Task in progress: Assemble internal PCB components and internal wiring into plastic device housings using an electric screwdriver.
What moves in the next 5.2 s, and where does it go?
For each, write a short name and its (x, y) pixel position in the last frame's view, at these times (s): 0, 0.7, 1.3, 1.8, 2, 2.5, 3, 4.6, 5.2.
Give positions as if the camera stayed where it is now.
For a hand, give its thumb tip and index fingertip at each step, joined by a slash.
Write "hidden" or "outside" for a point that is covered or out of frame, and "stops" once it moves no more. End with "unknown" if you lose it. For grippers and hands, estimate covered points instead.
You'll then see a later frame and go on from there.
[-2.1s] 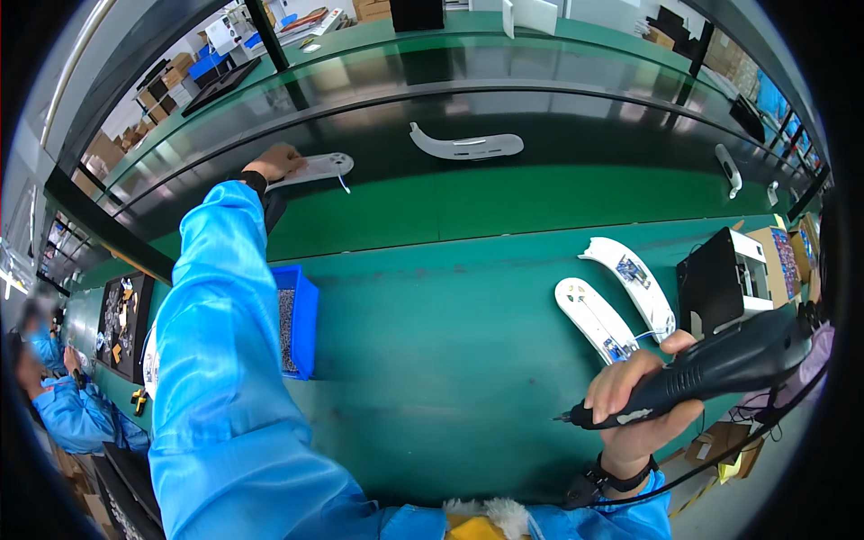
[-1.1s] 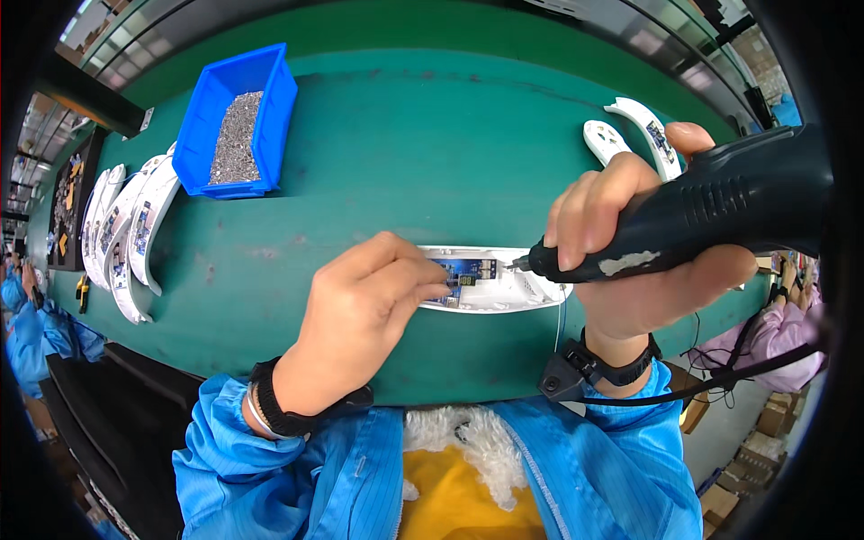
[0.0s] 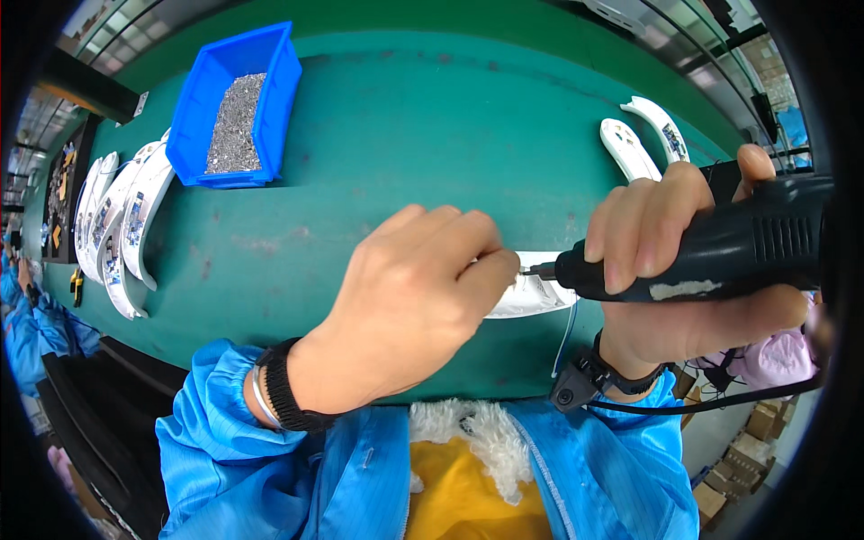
black electric screwdriver: (709, 251) (718, 310) (679, 234) (684, 233) (692, 294) (628, 348) (609, 283) (615, 311) (604, 359)
white curved housing with circuit board: (489, 283) (490, 278) (474, 277) (472, 275) (472, 273) (457, 272) (432, 279) (451, 276) (453, 277)
left hand: (476, 282)/(499, 264) (495, 292)/(505, 282) (445, 294)/(448, 282) (448, 295)/(447, 284) (466, 298)/(464, 283) (451, 306)/(448, 291) (396, 273)/(407, 239) (427, 287)/(431, 272) (423, 272)/(424, 270)
right hand: (800, 337)/(742, 108) (768, 437)/(790, 157) (753, 320)/(673, 110) (729, 330)/(646, 112) (780, 415)/(760, 115) unknown

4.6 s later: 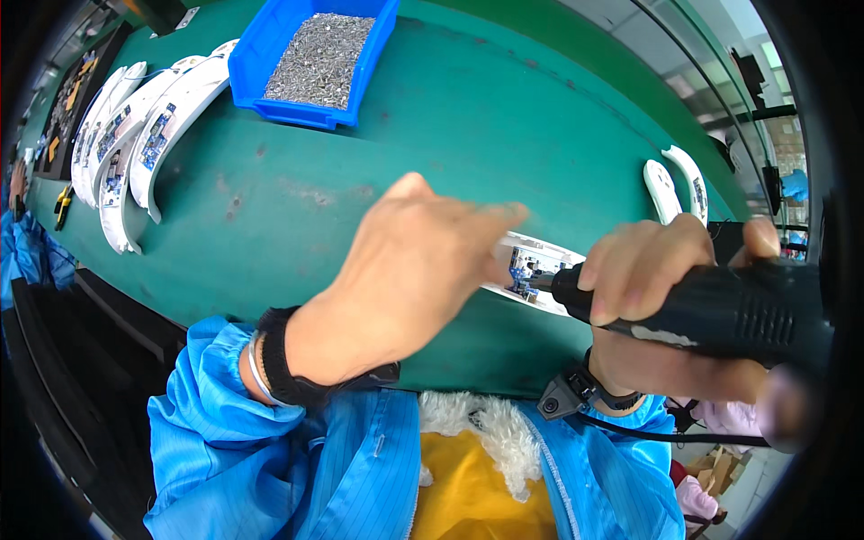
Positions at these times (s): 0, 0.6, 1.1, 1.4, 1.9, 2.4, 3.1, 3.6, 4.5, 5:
black electric screwdriver: (709, 310) (702, 343) (761, 348) (773, 352) (774, 335) (762, 303) (770, 321) (773, 328) (768, 306) (751, 291)
white curved housing with circuit board: (520, 269) (516, 270) (547, 288) (553, 283) (568, 284) outside stops
white curved housing with circuit board: (165, 128) (165, 128) (165, 128) (165, 128) (165, 128) (146, 141) (116, 164) (570, 268) (558, 282) (558, 282)
white curved housing with circuit board: hidden hidden hidden hidden hidden hidden hidden hidden (634, 152) (565, 189)
left hand: (494, 275)/(504, 261) (484, 260)/(486, 258) (527, 306)/(569, 258) (552, 318)/(591, 277) (516, 302)/(571, 203) outside (124, 253)/(77, 208) (534, 293)/(570, 224) (545, 146)/(589, 110) (313, 37)/(312, 35)
right hand: (754, 427)/(761, 183) (681, 457)/(706, 240) (745, 423)/(741, 249) (749, 423)/(737, 260) (774, 386)/(768, 268) (774, 336)/(767, 257) (787, 354)/(791, 265) (787, 364)/(797, 278) (792, 359)/(798, 256) (774, 354)/(771, 218)

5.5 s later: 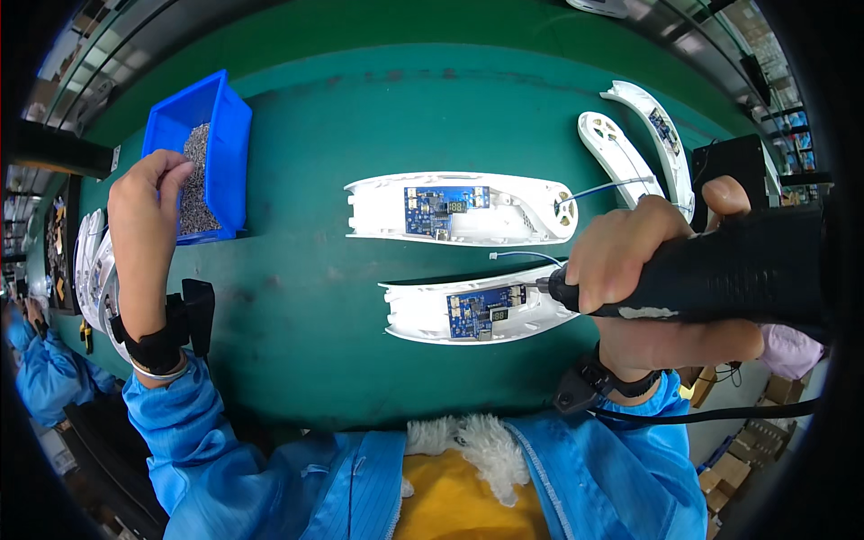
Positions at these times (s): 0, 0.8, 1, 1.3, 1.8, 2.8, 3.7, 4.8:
black electric screwdriver: (702, 274) (698, 262) (699, 241) (700, 257) (705, 337) (671, 105) (647, 91) (575, 134)
white curved housing with circuit board: (483, 310) (483, 310) (488, 305) (484, 304) (501, 302) (482, 320) stops
white curved housing with circuit board: (460, 208) (460, 208) (460, 208) (460, 208) (460, 208) (466, 209) (458, 210) (412, 219)
left hand: (185, 171)/(181, 164) (344, 307)/(379, 282) (432, 335)/(455, 311) (453, 319)/(463, 296) (490, 340)/(478, 316) (435, 231)/(423, 220) (438, 228)/(424, 220) (282, 171)/(272, 116)
right hand: (761, 372)/(711, 141) (756, 349)/(679, 132) (757, 325)/(646, 118) (745, 344)/(638, 128) unknown

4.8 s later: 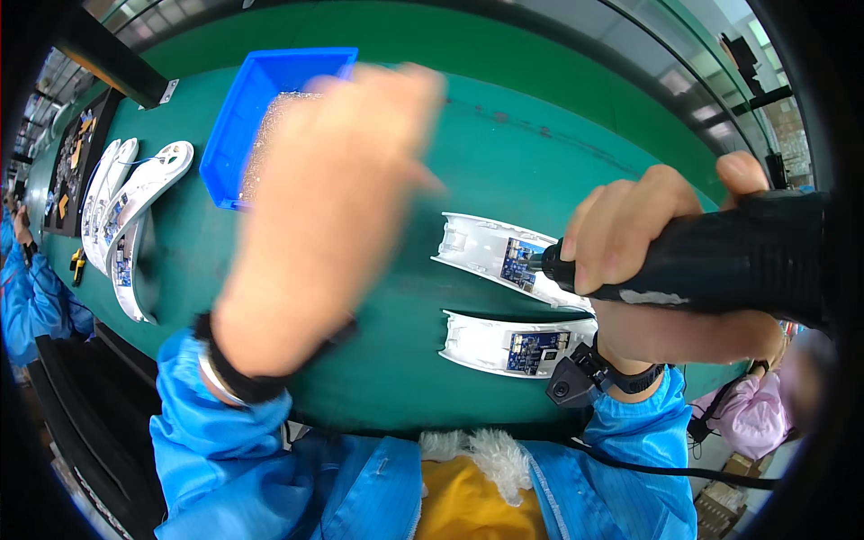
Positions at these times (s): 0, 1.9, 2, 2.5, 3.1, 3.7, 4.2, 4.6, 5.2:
black electric screwdriver: (702, 261) (682, 289) (694, 280) (697, 407) (675, 395) (669, 397) (683, 411) (663, 418) (653, 445)
white curved housing with circuit board: (529, 348) (529, 348) (529, 348) (529, 348) (515, 338) (513, 343) (531, 341) (515, 343) (515, 338)
left hand: (398, 176)/(413, 120) (490, 283)/(486, 271) (492, 284)/(488, 272) (502, 327)/(515, 316) (473, 330)/(474, 315) (479, 328)/(477, 321) (504, 372)/(506, 359) (479, 325)/(480, 313) (487, 313)/(481, 310)
right hand: (787, 389)/(741, 107) (720, 393)/(669, 143) (732, 382)/(674, 133) (732, 506)/(799, 270) (685, 477)/(708, 286) (670, 481)/(686, 290) (730, 482)/(768, 310) (663, 504)/(702, 320) (588, 523)/(650, 392)

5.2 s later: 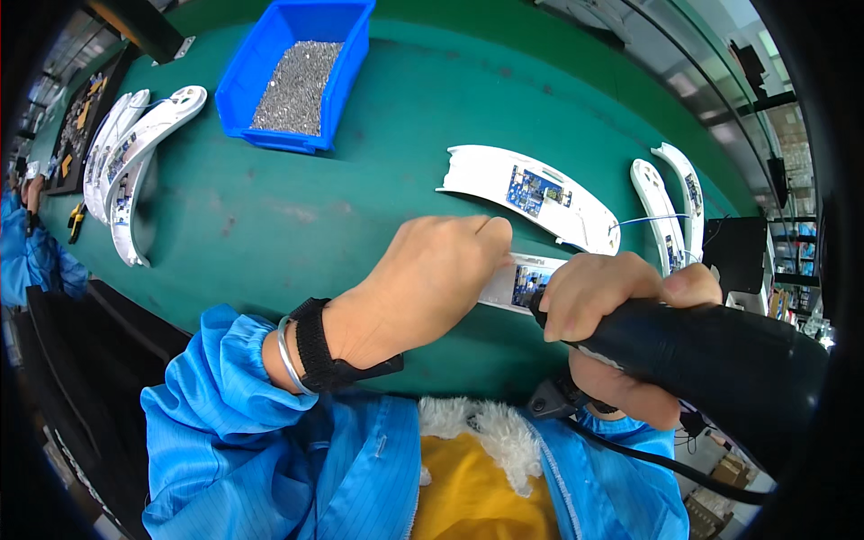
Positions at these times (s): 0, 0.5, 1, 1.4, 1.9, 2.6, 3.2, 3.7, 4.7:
black electric screwdriver: (689, 354) (788, 369) (783, 338) (786, 340) (770, 386) (707, 399) (758, 372) (761, 353) (745, 346)
white curved housing with circuit board: (524, 285) (590, 36) (668, 96) stops
white curved housing with circuit board: (536, 192) (536, 192) (536, 192) (536, 192) (536, 192) (536, 192) (536, 192) (536, 192) (528, 5)
white curved housing with circuit board: hidden (589, 26) (589, 26) (611, 10) (493, 342) (527, 358) (531, 259) (565, 9) (496, 338)
left hand: (496, 257)/(490, 253) outside outside outside (448, 315)/(442, 312) (537, 365)/(537, 347) (479, 300)/(543, 202) (536, 24)/outside outside

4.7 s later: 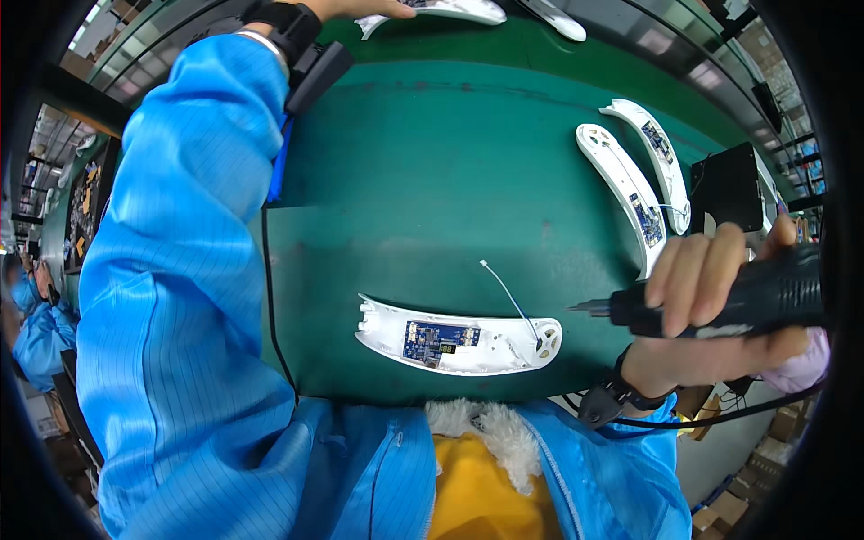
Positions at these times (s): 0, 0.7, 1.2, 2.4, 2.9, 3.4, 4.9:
black electric screwdriver: (729, 300) (628, 343) (615, 314) (500, 398) (512, 342) (499, 326) (484, 350)
white curved housing with circuit board: (435, 9) hidden hidden (647, 43) stops
white curved housing with circuit board: (459, 342) (459, 342) (459, 342) (448, 320) stops
left hand: outside (244, 143)/(236, 137) (401, 331)/(395, 322) (439, 350)/(429, 346) (409, 297)/(402, 284) stops
right hand: (796, 357)/(778, 190) (693, 440)/(664, 220) (692, 410)/(632, 196) outside/(526, 155) (609, 481)/(523, 152) (609, 459)/(492, 154) (557, 497)/(483, 197)

